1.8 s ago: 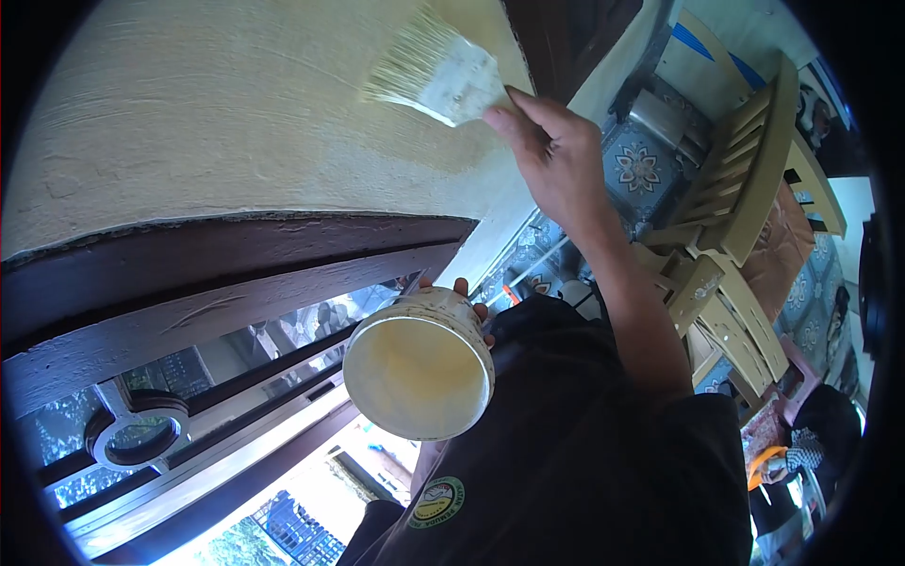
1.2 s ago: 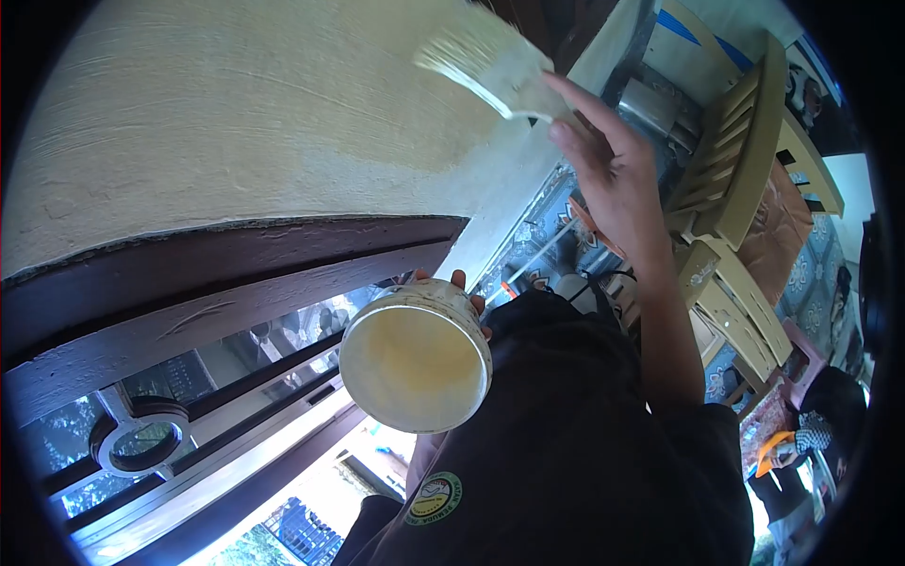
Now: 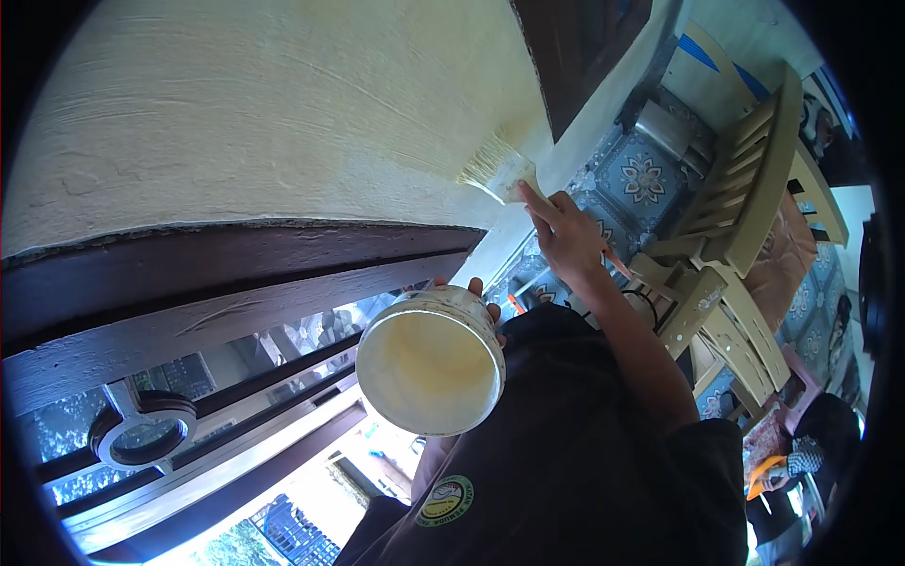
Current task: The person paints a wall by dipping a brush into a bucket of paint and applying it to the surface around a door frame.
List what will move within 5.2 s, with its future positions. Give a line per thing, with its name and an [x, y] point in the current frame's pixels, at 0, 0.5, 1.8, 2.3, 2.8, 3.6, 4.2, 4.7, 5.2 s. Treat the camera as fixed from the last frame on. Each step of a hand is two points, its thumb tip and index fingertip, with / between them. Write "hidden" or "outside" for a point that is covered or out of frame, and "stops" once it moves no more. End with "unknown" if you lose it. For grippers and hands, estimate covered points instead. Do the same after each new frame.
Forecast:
white paint bucket: [431, 362] [440, 366] [431, 361] [425, 360] [436, 349] [434, 309] [457, 299] [453, 337] [453, 325]
wide paintbrush: [509, 174] [450, 54] [552, 174] [519, 177] [492, 120] [527, 112] [543, 115] [446, 118] [507, 180]
left hand: [397, 333]/[437, 282] [398, 339]/[444, 285] [397, 331]/[436, 280] [392, 333]/[431, 282] [401, 313]/[444, 266] [396, 275]/[444, 224] [427, 265]/[475, 220] [436, 258]/[493, 253] [418, 277]/[468, 233]
right hand: [536, 212]/[522, 183] [508, 125]/[489, 77] [570, 211]/[572, 183] [542, 198]/[542, 201] [527, 151]/[527, 146] [555, 150]/[551, 117] [566, 149]/[564, 119] [500, 170]/[494, 124] [541, 219]/[537, 189]

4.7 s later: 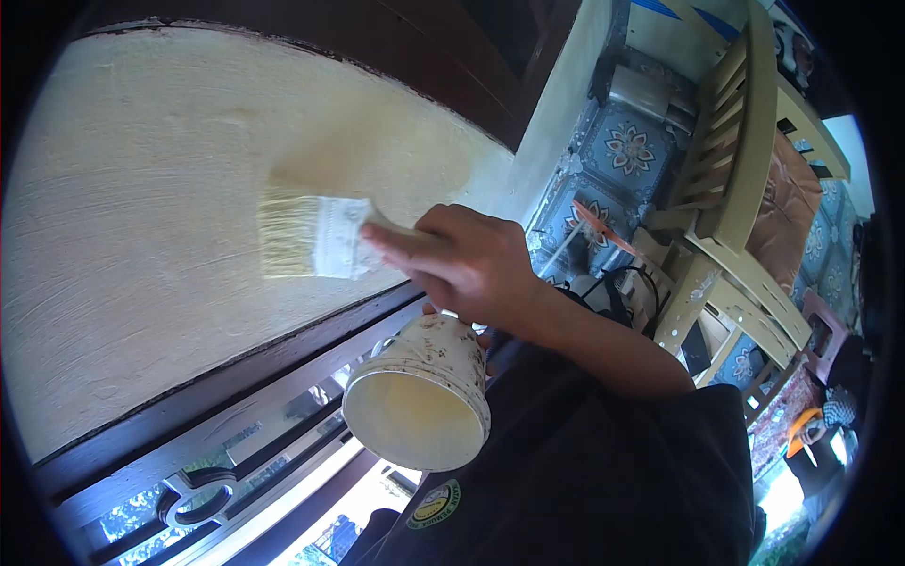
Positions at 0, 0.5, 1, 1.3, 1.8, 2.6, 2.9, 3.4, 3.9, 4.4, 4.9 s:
white paint bucket: [419, 396] [412, 391] [419, 405] [413, 405] [411, 406] [404, 409] [400, 402] [395, 411] [395, 415] stops
wide paintbrush: [339, 236] [435, 248] [468, 228] [359, 268] [466, 210] [357, 228] [268, 215] [440, 206] [244, 270] [427, 197] [270, 200]
left hand: [390, 331]/[446, 310] [374, 356]/[413, 303] [383, 359]/[423, 322] [369, 364]/[409, 325] [378, 357]/[419, 324] [367, 364]/[405, 330] [371, 351]/[409, 326] [361, 376]/[394, 341] [360, 378]/[399, 344] [366, 390]/[404, 353] [362, 390]/[403, 352]
right hand: [410, 260]/[380, 232] [479, 275]/[463, 253] [495, 250]/[481, 233] [415, 288]/[390, 263] [492, 234]/[485, 214] [397, 251]/[421, 263] [326, 241]/[342, 219] [473, 223]/[495, 211] [327, 294]/[276, 273] [475, 214]/[456, 189] [359, 227]/[307, 201]

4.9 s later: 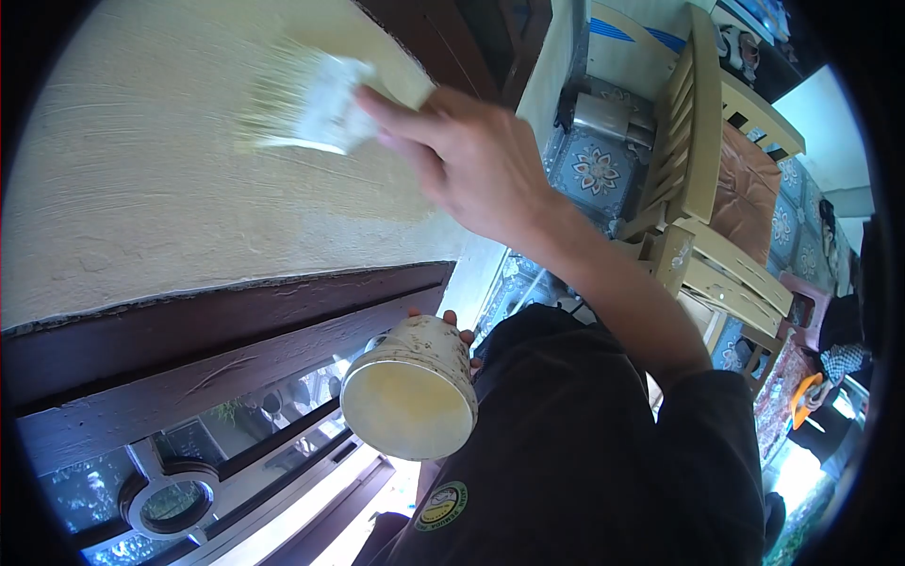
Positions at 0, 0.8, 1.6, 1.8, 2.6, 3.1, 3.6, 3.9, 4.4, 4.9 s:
white paint bucket: [410, 391] [419, 405] [409, 412] [408, 411] [413, 413] [404, 407] [410, 391] [403, 392] [410, 377] [419, 376]
wide paintbrush: [334, 103] [124, 75] [235, 78] [247, 82] [300, 102] [167, 43] [127, 105] [243, 100] [385, 124] [346, 76]
left hand: [369, 360]/[413, 314] [379, 371]/[418, 327] [387, 369]/[412, 334] [381, 372]/[405, 335] [373, 381]/[404, 337] [362, 388]/[398, 336] [367, 359]/[403, 321] [356, 372]/[392, 323] [364, 344]/[405, 299] [377, 337]/[418, 297]
right hand: [402, 136]/[366, 106] [326, 22]/[305, 3] [318, 31]/[306, 21] [190, 27]/[214, 1] [361, 67]/[377, 68] [261, 44]/[216, 17] [152, 19]/[180, 12] unknown

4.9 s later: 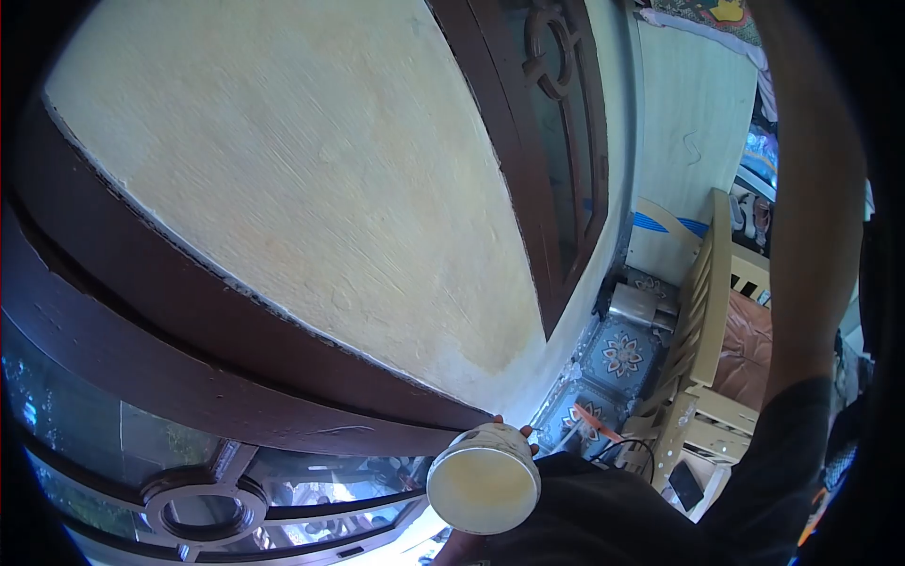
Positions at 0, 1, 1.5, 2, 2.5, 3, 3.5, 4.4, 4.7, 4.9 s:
white paint bucket: [484, 480] [513, 476] [510, 467] [515, 476] [498, 490] [480, 484] [514, 455] [527, 438] [530, 431] [536, 427]
wide paintbrush: [526, 270] [505, 194] [544, 248] [535, 349] [468, 293] [566, 403] [567, 466] [534, 433] [541, 411] [546, 409]
left hand: [458, 445]/[498, 422] [491, 429]/[530, 410] [486, 427]/[523, 404] [483, 435]/[531, 411] [473, 445]/[510, 426] [452, 453]/[489, 427] [463, 457]/[490, 434] [472, 437]/[510, 412] [478, 433]/[512, 407] [481, 433]/[515, 405]
right hand: outside [541, 231]/[526, 201] [574, 281]/[564, 252] [554, 371]/[548, 351] [500, 329]/[489, 299] [582, 420]/[577, 404] [598, 485]/[596, 460] [552, 460]/[547, 440] [565, 439]/[558, 417] [572, 436]/[561, 416]

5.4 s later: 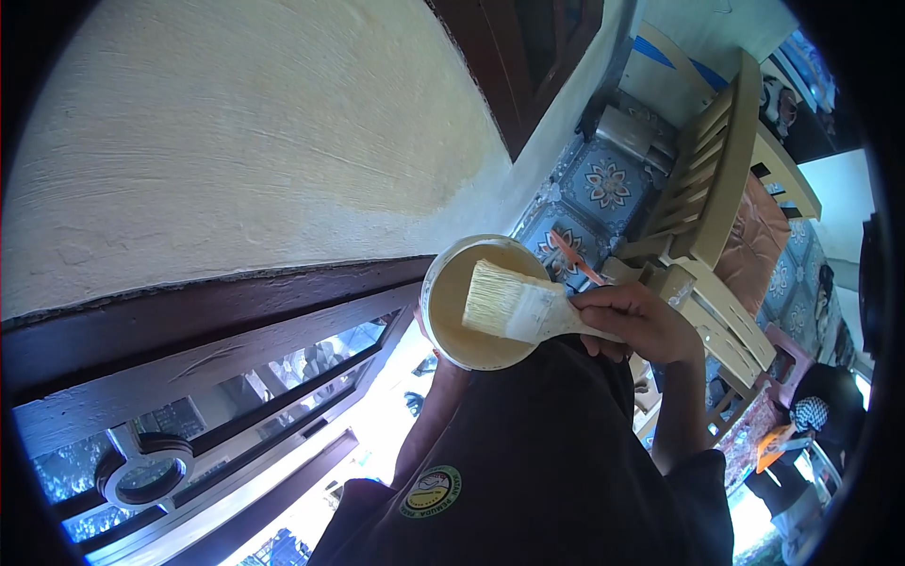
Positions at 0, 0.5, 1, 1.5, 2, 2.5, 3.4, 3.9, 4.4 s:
white paint bucket: [484, 301] [469, 323] [456, 340] [451, 343] [448, 346] [419, 363] [400, 391] [402, 393] [392, 397]
wide paintbrush: [533, 310] [490, 331] [472, 344] [472, 356] [470, 349] [408, 242] [418, 235] [393, 239] [451, 248]
left hand: [412, 311]/[457, 266] [397, 318]/[439, 258] [389, 339]/[429, 268] [382, 357]/[411, 303] [387, 360]/[420, 309] [373, 367]/[405, 321] [363, 384]/[380, 346] [366, 386]/[386, 344] [356, 380]/[380, 339]
right hand: [587, 313]/[563, 311] [541, 353]/[528, 334] [489, 381]/[486, 363] [522, 373]/[509, 359] [515, 364]/[504, 348] [444, 294]/[436, 256] [445, 268]/[431, 250] [426, 275]/[411, 249] [482, 274]/[468, 254]

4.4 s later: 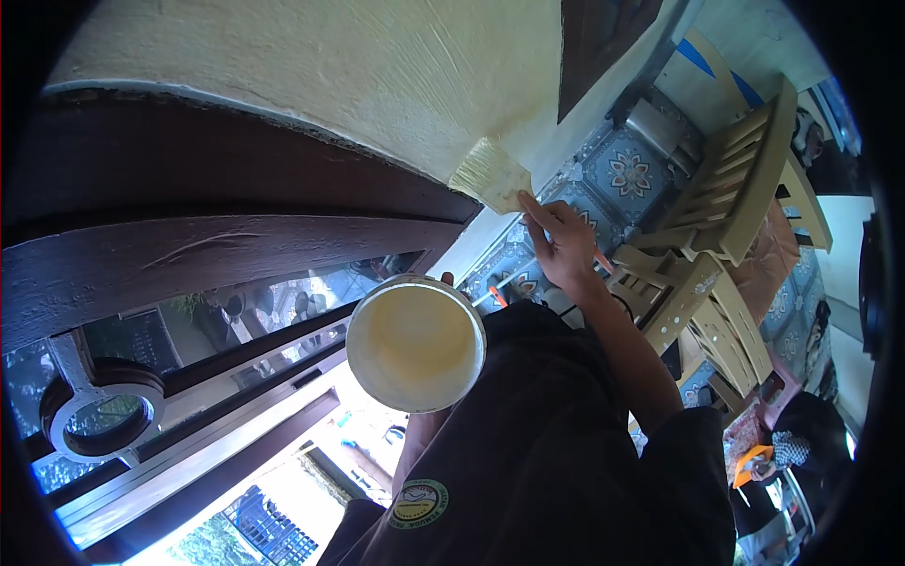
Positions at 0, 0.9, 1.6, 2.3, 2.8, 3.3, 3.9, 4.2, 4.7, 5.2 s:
white paint bucket: [416, 342] [420, 349] [418, 343] [423, 344] [420, 349] [415, 347] [407, 353] [408, 354] [404, 356] [396, 358]
wide paintbrush: [502, 184] [497, 159] [500, 144] [502, 171] [511, 188] [525, 210] [522, 192] [484, 161] [461, 160] [494, 171]
left hand: [374, 319]/[411, 273] [382, 327]/[416, 283] [383, 320]/[412, 280] [385, 320]/[413, 276] [384, 322]/[409, 279] [387, 321]/[414, 274] [380, 322]/[395, 284] [373, 329]/[406, 283] [358, 335]/[396, 288] [358, 338]/[392, 290]
right hand: [529, 219]/[522, 192] [514, 202]/[516, 168] [522, 190]/[521, 153] [523, 213]/[522, 179] [530, 226]/[529, 198] [545, 241]/[539, 237] [558, 220]/[561, 200] [505, 203]/[514, 174] [484, 205]/[498, 164] [503, 208]/[524, 186]

